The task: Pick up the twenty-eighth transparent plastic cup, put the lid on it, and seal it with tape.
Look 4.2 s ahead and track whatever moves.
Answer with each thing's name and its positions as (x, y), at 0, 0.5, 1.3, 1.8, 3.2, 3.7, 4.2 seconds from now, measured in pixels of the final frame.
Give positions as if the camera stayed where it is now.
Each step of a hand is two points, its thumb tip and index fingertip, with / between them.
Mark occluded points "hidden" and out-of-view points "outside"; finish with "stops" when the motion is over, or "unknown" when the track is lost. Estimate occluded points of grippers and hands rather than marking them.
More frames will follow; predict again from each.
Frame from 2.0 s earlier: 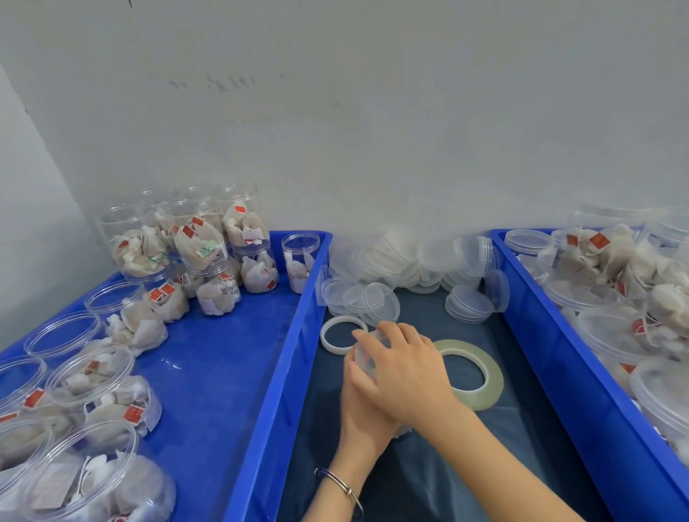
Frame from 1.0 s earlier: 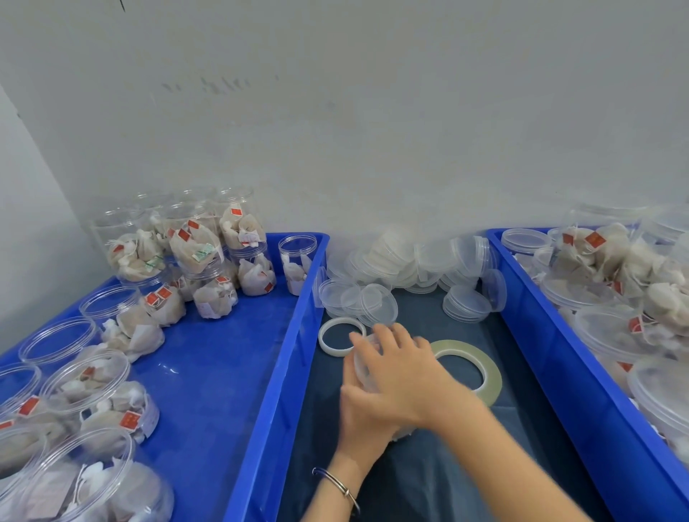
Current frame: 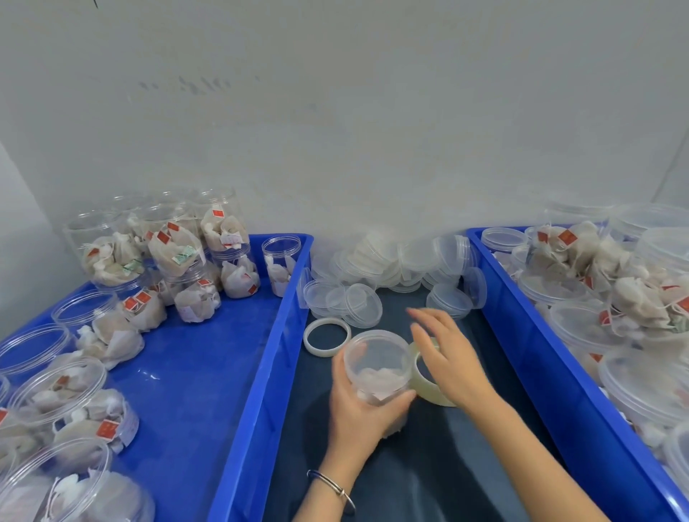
yellowish roll of clear tape: (435, 376) (446, 326) (423, 316) (423, 311) (420, 297) (428, 296) (425, 299)
left hand: (421, 401)/(369, 344) (352, 312)/(339, 286) (374, 302)/(374, 290) (367, 295)/(369, 292) (358, 294)/(359, 291) (365, 293)/(371, 297) (370, 300)/(368, 294)
right hand: (412, 334)/(409, 317) (433, 328)/(440, 340) (396, 327)/(403, 320) (395, 332)/(400, 322) (382, 330)/(389, 320) (394, 324)/(402, 316) (392, 328)/(399, 320)

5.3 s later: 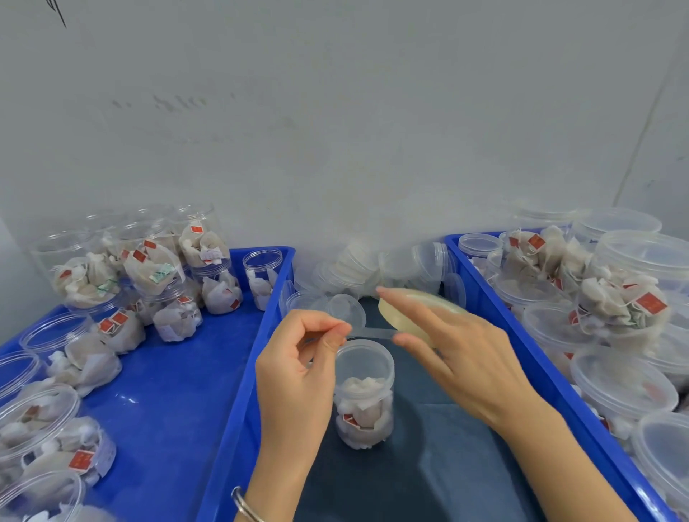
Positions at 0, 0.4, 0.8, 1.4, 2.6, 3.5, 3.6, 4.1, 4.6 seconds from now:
clear plastic cup of tea bags: (364, 405) (364, 405) (364, 405) (360, 402) (333, 405) (366, 413) (365, 410) (354, 417) (353, 406)
translucent round plastic lid: (362, 367) (362, 367) (362, 367) (357, 366) (326, 368) (362, 377) (362, 375) (352, 368) (357, 367)
yellowish roll of clear tape: (424, 317) (459, 367) (450, 365) (439, 352) (458, 354) (390, 337) (391, 334) (428, 333) (428, 332)
left hand: (339, 327)/(342, 332) (322, 411)/(325, 422) (328, 407)/(328, 418) (330, 388)/(315, 376) (360, 414)/(317, 353) (372, 433)/(344, 357) (372, 428)/(338, 348) (385, 397)/(350, 337) (349, 413)/(370, 337)
right hand: (399, 332)/(380, 280) (424, 405)/(399, 358) (415, 392)/(395, 355) (405, 378)/(394, 365) (459, 382)/(470, 392) (382, 349)/(388, 356) (385, 349)/(392, 356) (418, 357)/(433, 354) (413, 353)/(422, 350)

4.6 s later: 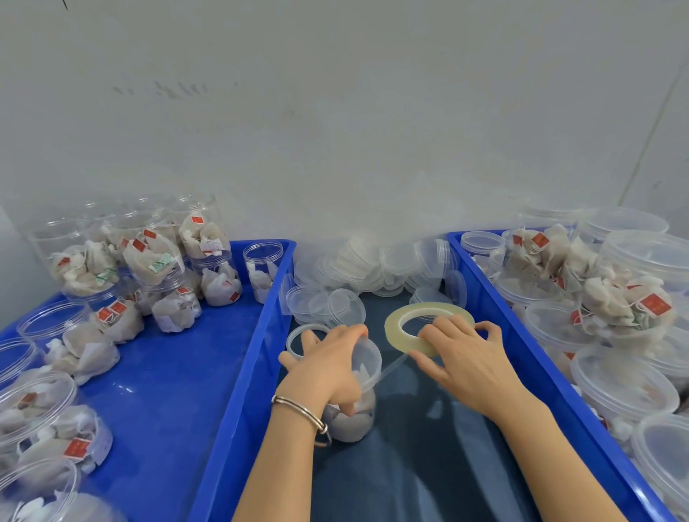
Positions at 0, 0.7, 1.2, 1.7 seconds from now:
yellowish roll of clear tape: (428, 328) (404, 324) (407, 322) (429, 340)
left hand: (347, 407)/(370, 332) (396, 348)/(379, 332) (384, 341)/(375, 329) (387, 341)/(380, 332)
right hand: (413, 348)/(421, 346) (386, 341)/(394, 337) (389, 340)/(400, 339) (398, 349)/(414, 355)

